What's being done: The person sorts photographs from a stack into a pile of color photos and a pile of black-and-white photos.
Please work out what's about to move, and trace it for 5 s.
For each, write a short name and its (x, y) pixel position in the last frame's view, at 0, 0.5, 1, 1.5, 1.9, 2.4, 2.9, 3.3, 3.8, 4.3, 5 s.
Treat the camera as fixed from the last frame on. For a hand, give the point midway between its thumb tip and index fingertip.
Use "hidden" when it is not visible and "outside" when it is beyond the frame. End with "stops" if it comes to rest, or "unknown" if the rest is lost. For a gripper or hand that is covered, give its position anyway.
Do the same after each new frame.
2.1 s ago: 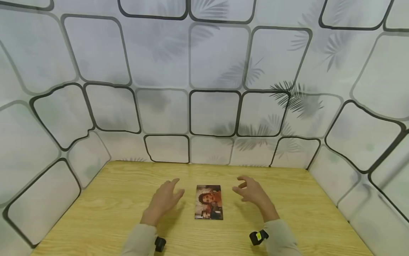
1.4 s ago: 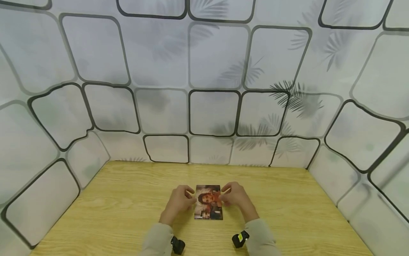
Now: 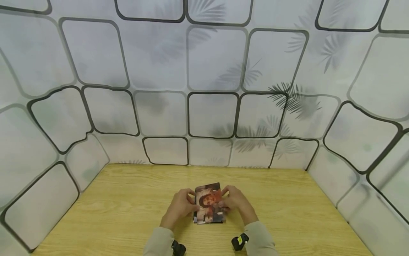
color portrait photo in red tones: (209, 202) (205, 200) (197, 198) (186, 198) (177, 196) (167, 193) (161, 194) (159, 196) stops
left hand: (198, 201) (196, 196) (188, 196) (177, 197) (168, 195) (157, 194) (152, 196) (149, 198) (147, 199) (147, 199) (148, 196)
right hand: (220, 199) (216, 195) (207, 193) (198, 194) (189, 192) (179, 190) (175, 191) (171, 195) unknown

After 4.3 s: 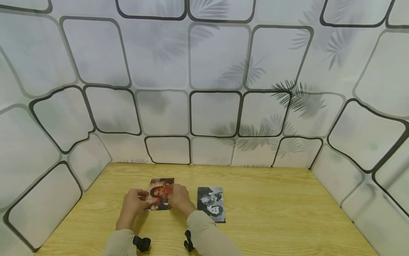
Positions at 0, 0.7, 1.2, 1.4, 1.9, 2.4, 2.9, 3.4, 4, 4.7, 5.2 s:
left hand: (149, 199) (150, 195) (165, 189) (168, 189) (178, 188) (188, 191) (195, 197) (198, 200) (199, 201) stops

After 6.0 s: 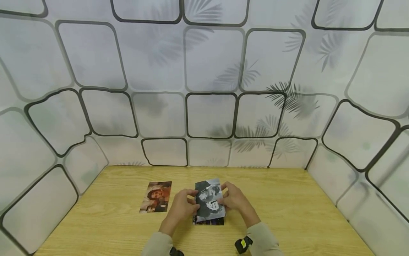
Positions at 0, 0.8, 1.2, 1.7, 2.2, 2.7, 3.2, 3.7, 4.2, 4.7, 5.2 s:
black-and-white photo of people with dark areas: (210, 200) (213, 200) (217, 200) (226, 197) (235, 197) (242, 197) (248, 196) (250, 197) stops
left hand: (199, 199) (202, 199) (205, 199) (214, 196) (224, 195) (232, 195) (237, 194) (239, 194) stops
right hand: (219, 196) (224, 193) (228, 192) (236, 190) (245, 190) (253, 191) (259, 191) (261, 192) (262, 193) stops

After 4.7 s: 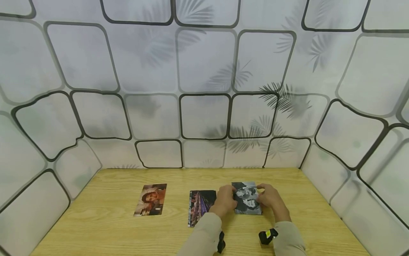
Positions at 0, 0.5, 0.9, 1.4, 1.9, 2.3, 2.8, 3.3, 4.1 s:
left hand: (236, 196) (237, 196) (238, 196) (234, 193) (219, 192) (210, 194) (202, 196) (198, 198) (195, 199)
right hand: (257, 193) (257, 195) (257, 195) (255, 191) (243, 190) (234, 192) (226, 196) (219, 202) (219, 200)

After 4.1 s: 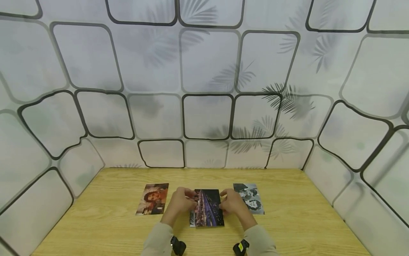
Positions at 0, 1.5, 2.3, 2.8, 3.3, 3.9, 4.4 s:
purple night city photo: (209, 208) (188, 207) (174, 203) (165, 200) (158, 198) (153, 198) (153, 197)
left hand: (197, 199) (177, 200) (164, 197) (155, 196) (147, 195) (142, 195) (141, 196)
right hand: (220, 200) (199, 200) (186, 198) (177, 195) (171, 194) (167, 195) (166, 195)

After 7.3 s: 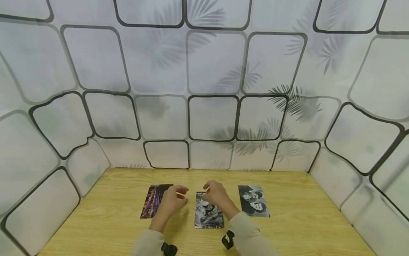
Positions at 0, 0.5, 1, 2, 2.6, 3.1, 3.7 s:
black-and-white photo of a dark-haired woman: (209, 210) (209, 210) (209, 210) (211, 208) (215, 204) (216, 202) (223, 201)
left hand: (188, 194) (196, 200) (200, 203) (201, 204) (203, 202) (206, 202) (211, 202)
right hand: (203, 193) (213, 198) (219, 203) (220, 199) (223, 193) (224, 191) (231, 193)

